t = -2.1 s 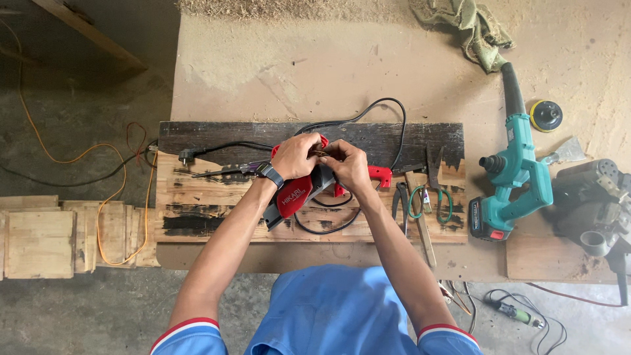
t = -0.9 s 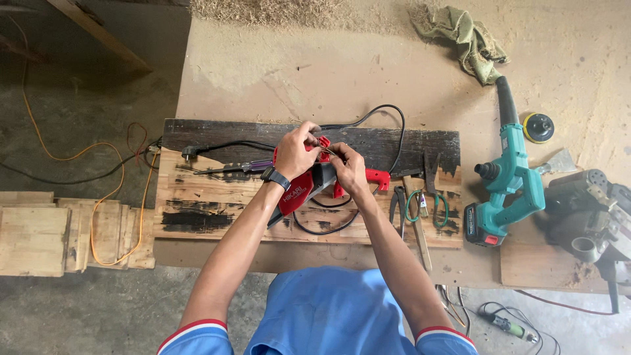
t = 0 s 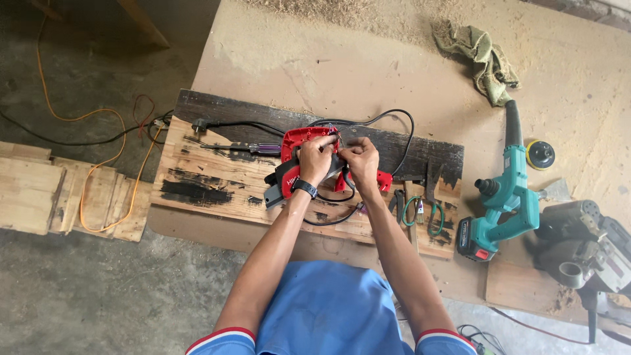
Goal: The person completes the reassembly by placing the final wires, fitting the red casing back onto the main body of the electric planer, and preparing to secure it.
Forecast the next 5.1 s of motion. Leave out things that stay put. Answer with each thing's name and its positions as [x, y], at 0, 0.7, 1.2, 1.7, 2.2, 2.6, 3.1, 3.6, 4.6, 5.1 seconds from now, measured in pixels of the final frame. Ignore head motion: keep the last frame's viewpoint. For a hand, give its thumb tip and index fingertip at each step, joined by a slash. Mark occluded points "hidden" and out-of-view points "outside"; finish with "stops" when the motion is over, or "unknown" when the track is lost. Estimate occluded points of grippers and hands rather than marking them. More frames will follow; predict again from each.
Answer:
left hand: [331, 146]/[338, 138] [339, 148]/[341, 142] [331, 146]/[329, 143] [327, 143]/[331, 138] [330, 143]/[333, 138] [335, 144]/[334, 139] [328, 137]/[335, 128] [329, 142]/[327, 142] [322, 144]/[322, 147] [322, 136]/[326, 139]
right hand: [339, 151]/[346, 143] [336, 155]/[335, 148] [330, 152]/[330, 146] [332, 152]/[338, 140] [336, 150]/[336, 144] [338, 142]/[339, 139] [333, 147]/[335, 144] [332, 146]/[334, 142] [325, 148]/[327, 146] [328, 146]/[332, 144]

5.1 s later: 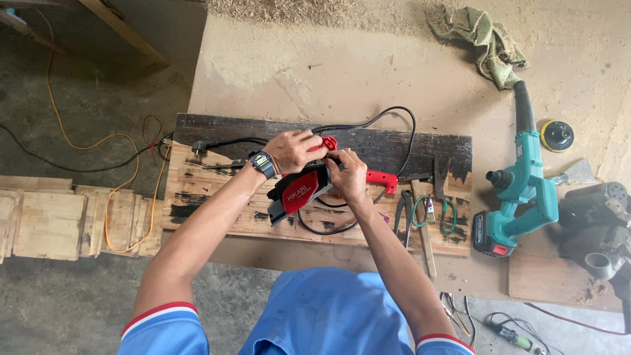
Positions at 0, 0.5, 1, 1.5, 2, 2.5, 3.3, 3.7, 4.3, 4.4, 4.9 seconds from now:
left hand: [317, 150]/[322, 151] [318, 153]/[317, 156] [320, 156]/[323, 155] [321, 152]/[320, 153] [330, 144]/[328, 140] [336, 150]/[338, 145] [338, 148]/[339, 147] [339, 150]/[340, 150] [342, 149]/[342, 151] [345, 145]/[342, 150] [348, 152]/[343, 150]
right hand: [325, 158]/[328, 155] [324, 160]/[327, 158] [325, 159]/[326, 158] [327, 156]/[330, 158] [336, 152]/[336, 149] [346, 152]/[346, 148] [343, 156]/[343, 149] [345, 155]/[345, 148] [349, 156]/[347, 149] [350, 156]/[355, 139] [351, 155]/[362, 131]

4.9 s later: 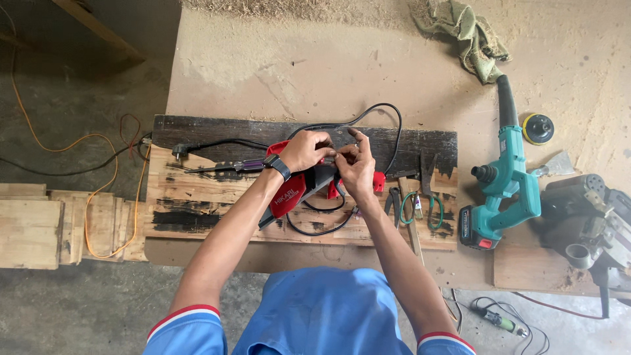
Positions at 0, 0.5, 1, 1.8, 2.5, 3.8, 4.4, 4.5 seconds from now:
left hand: [335, 153]/[330, 150] [329, 141]/[323, 149] [329, 151]/[326, 151] [329, 151]/[325, 152] [328, 150]/[323, 146] [329, 145]/[325, 148] stops
right hand: [339, 156]/[349, 131] [332, 157]/[333, 152] [333, 157]/[333, 154] [332, 154]/[333, 151] [334, 153]/[334, 151] [332, 155]/[330, 153] stops

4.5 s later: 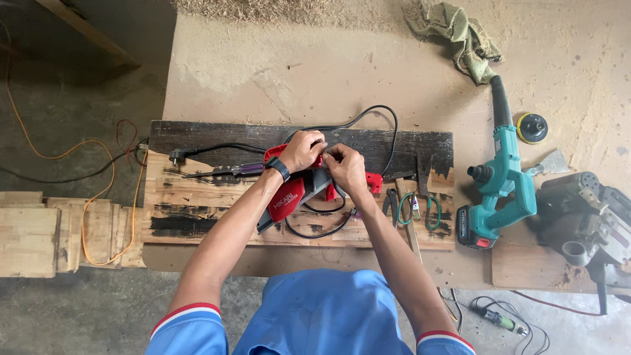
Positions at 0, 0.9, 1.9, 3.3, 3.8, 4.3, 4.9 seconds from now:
left hand: [326, 143]/[321, 150] [326, 145]/[325, 148] [325, 140]/[318, 153] [323, 136]/[322, 144] stops

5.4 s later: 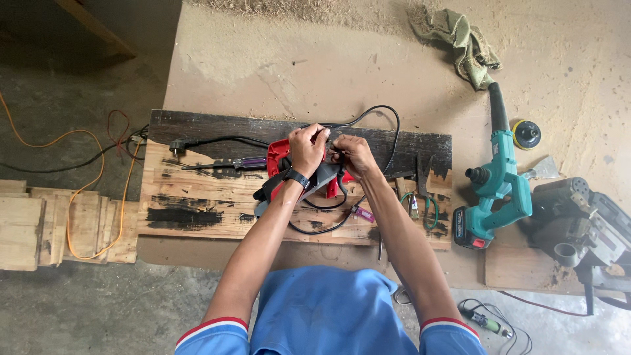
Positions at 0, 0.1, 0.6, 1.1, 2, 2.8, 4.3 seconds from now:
left hand: [329, 129]/[326, 133] [324, 127]/[321, 126] [325, 154]/[320, 147] [322, 158]/[316, 157] [325, 163]/[320, 164] [327, 167]/[323, 168] [298, 143]/[294, 136]
right hand: [333, 143]/[333, 145] [333, 141]/[332, 145] [334, 137]/[330, 148] [338, 137]/[331, 146] [329, 144]/[330, 145] [337, 159]/[333, 158] [353, 159]/[350, 147]

